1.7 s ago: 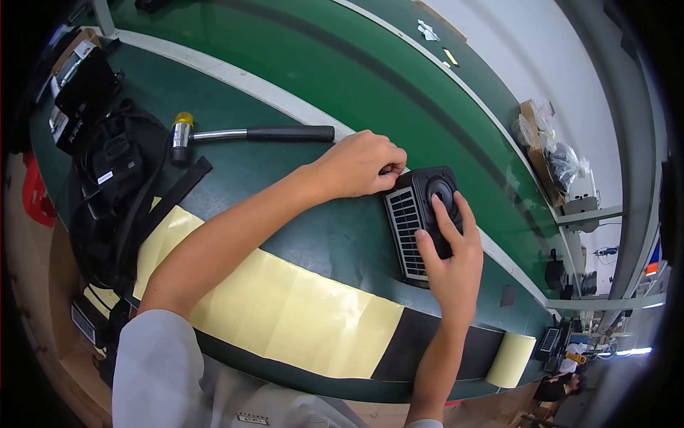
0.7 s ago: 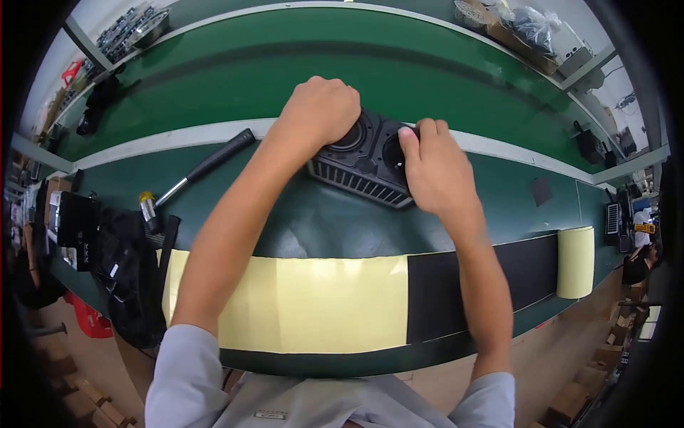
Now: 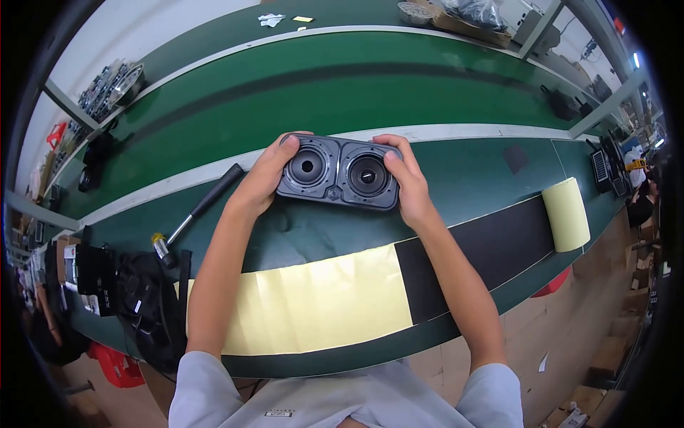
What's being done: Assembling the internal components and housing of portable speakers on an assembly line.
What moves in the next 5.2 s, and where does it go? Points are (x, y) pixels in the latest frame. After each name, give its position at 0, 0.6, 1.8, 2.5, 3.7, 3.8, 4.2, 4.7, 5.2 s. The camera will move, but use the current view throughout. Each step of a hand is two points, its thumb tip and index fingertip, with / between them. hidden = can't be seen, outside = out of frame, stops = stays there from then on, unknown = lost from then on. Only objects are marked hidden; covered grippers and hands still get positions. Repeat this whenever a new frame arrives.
black portable solar speaker: (338, 171) (341, 188) (358, 204) (335, 77) (356, 74) stops
small black adhesive foam pad: hidden hidden hidden hidden (414, 316) (414, 316) (444, 292) (345, 157) hidden
left hand: (297, 131)/(311, 139) (332, 160)/(325, 155) (338, 158)/(327, 171) (166, 72)/(197, 60) (149, 88)/(178, 95) (137, 93)/(165, 97) (139, 83)/(169, 84) (366, 182)/(345, 180) (90, 128)/(98, 126)
right hand: (392, 151)/(380, 145) (354, 174)/(362, 158) (345, 198)/(335, 194) (372, 102)/(357, 64) (432, 315)/(403, 319) (433, 314)/(408, 319) (447, 290)/(449, 286) (383, 162)/(390, 155) (401, 216)/(398, 185)

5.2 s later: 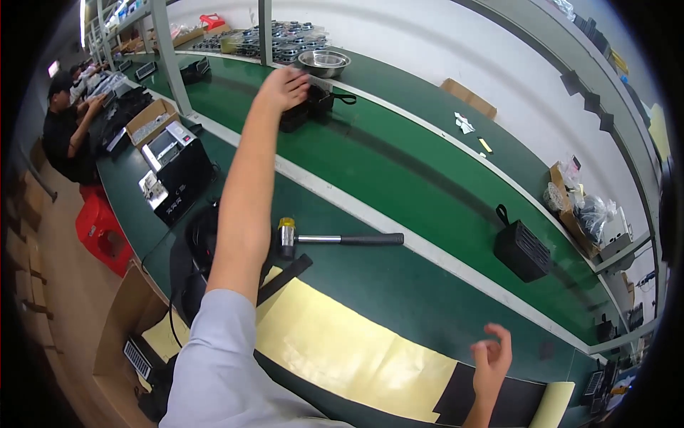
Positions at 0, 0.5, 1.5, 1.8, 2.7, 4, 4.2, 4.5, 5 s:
black solar speaker housing with strap: (315, 98) (315, 98) (315, 98) (335, 103) (430, 134) (482, 302) stops
black speaker front cover with driver: (293, 117) (293, 117) (293, 117) (314, 119) (449, 185) (512, 329) stops
small black adhesive foam pad: hidden hidden hidden hidden hidden (497, 336) (500, 336) (502, 306) (501, 340)
left hand: (295, 66)/(302, 72) (267, 85)/(260, 89) (289, 90)/(295, 80) (299, 100)/(310, 90) (375, 158)/(383, 147) (479, 345)/(489, 335) (486, 339)/(491, 333) (500, 302)/(495, 300) (484, 343)/(491, 339)
right hand: (477, 347)/(490, 327) (465, 373)/(471, 365) (466, 374)/(470, 368) (466, 375)/(471, 369) (437, 353)/(447, 335) (517, 319)/(502, 307) stops

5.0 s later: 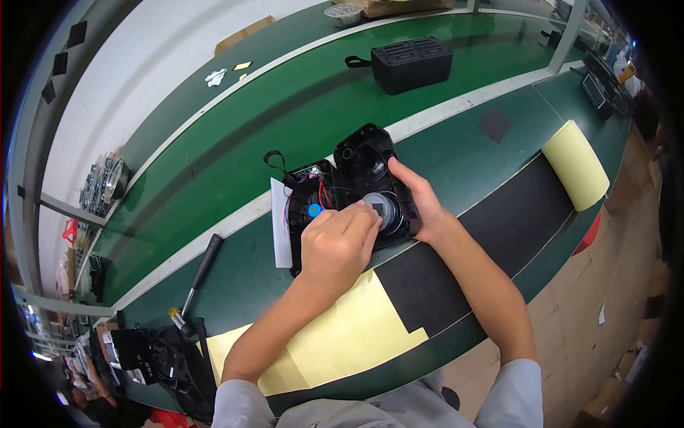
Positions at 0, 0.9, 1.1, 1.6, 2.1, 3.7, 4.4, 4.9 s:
black solar speaker housing with strap: (311, 209) (337, 223) (351, 220) (367, 216) (366, 223) (349, 217) stops
black speaker front cover with driver: (375, 184) (413, 152) (406, 148) (419, 165) (410, 177) (365, 188) (363, 179) (358, 175)
small black adhesive foam pad: (377, 210) (408, 178) (402, 189) (421, 200) (394, 229) hidden hidden hidden
left hand: (373, 226)/(370, 217) (335, 224)/(322, 215) (317, 195)/(320, 182) (335, 190)/(344, 164) (337, 205)/(348, 207) (309, 188)/(308, 184) (299, 187)/(297, 183) (304, 196)/(304, 199)
right hand: (391, 157)/(359, 172) (422, 142)/(405, 147) (421, 141)/(404, 140) (454, 154)/(406, 148) (407, 192)/(398, 149) (358, 227)/(325, 176) (354, 236)/(333, 183) (323, 218)/(307, 167)

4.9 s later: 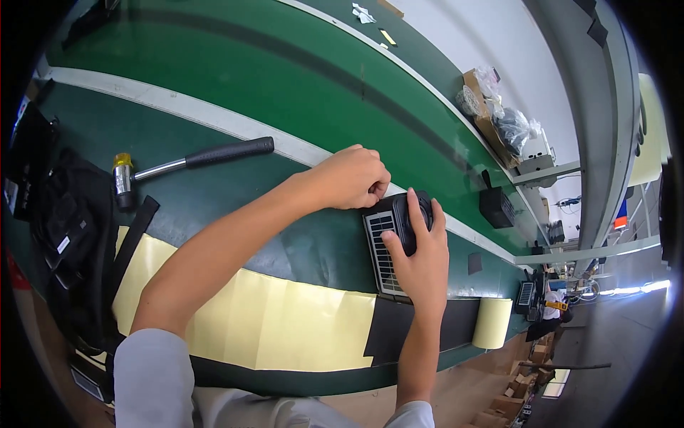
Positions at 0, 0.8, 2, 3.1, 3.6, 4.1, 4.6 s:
black solar speaker housing with strap: (391, 246) (390, 243) (374, 264) (365, 247) (359, 237) (372, 242) (384, 250)
black speaker front cover with driver: (419, 227) (415, 224) (398, 262) (392, 240) (379, 233) (394, 243) (399, 255)
left hand: (372, 198)/(370, 200) (369, 201)/(369, 199) (416, 227)/(401, 219) (405, 183)/(377, 179) (394, 177)/(358, 179) (408, 188)/(380, 175) (410, 202)/(384, 191)
right hand: (384, 235)/(412, 193) (391, 236)/(410, 197) (429, 259)/(425, 251) (441, 255)/(424, 242) (447, 263)/(434, 239) (436, 260)/(435, 245) (404, 233)/(385, 231)

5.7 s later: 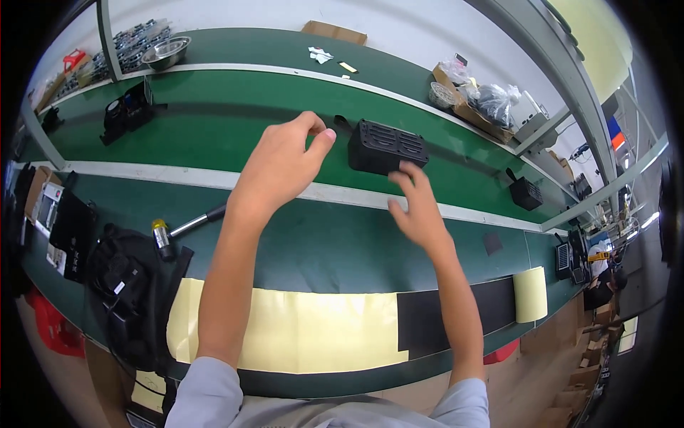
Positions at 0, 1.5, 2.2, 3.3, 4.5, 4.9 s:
black solar speaker housing with strap: (387, 149) (404, 160) (416, 167) (445, 165) stops
left hand: (327, 134)/(316, 137) (428, 153)/(435, 147) (435, 158)/(441, 149) (436, 157)/(432, 134) (288, 162)/(300, 129) (285, 159)/(292, 128)
right hand: (392, 202)/(394, 176) (427, 319)/(428, 301) (422, 317)/(424, 294) (416, 315)/(417, 299) (416, 348)/(419, 318) (405, 357)/(418, 319)

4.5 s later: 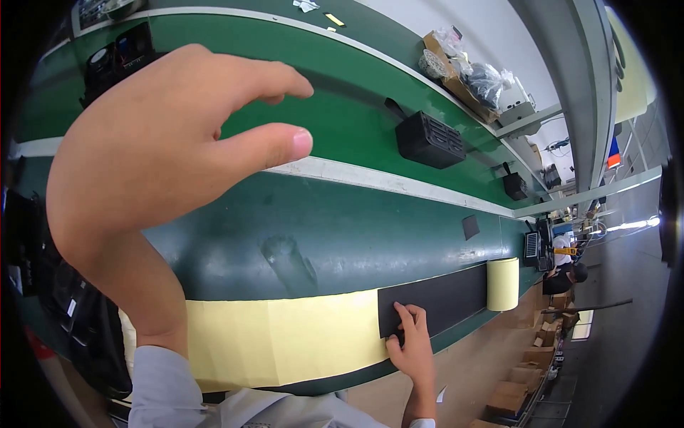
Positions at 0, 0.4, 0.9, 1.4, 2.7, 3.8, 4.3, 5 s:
open black speaker with wired halves: (118, 62) (118, 62) (118, 62) (118, 62) (118, 62) (213, 63) (202, 60) (313, 104)
small black adhesive foam pad: (389, 335) (386, 343) (389, 342) (408, 325) (370, 257) (383, 246) (372, 241) hidden
left hand: (263, 140)/(284, 88) (259, 135)/(271, 85) (265, 142)/(268, 87) (297, 167)/(305, 113) (128, 27)/(110, 30) (145, 56)/(160, 46) (138, 56)/(145, 46) (151, 55)/(155, 38)
right hand: (394, 338)/(398, 306) (383, 347)/(397, 308) (396, 338)/(397, 313) (414, 316)/(411, 319) (357, 254)/(361, 243) (351, 256)/(357, 244) (343, 254)/(350, 243) (331, 243)/(341, 230)

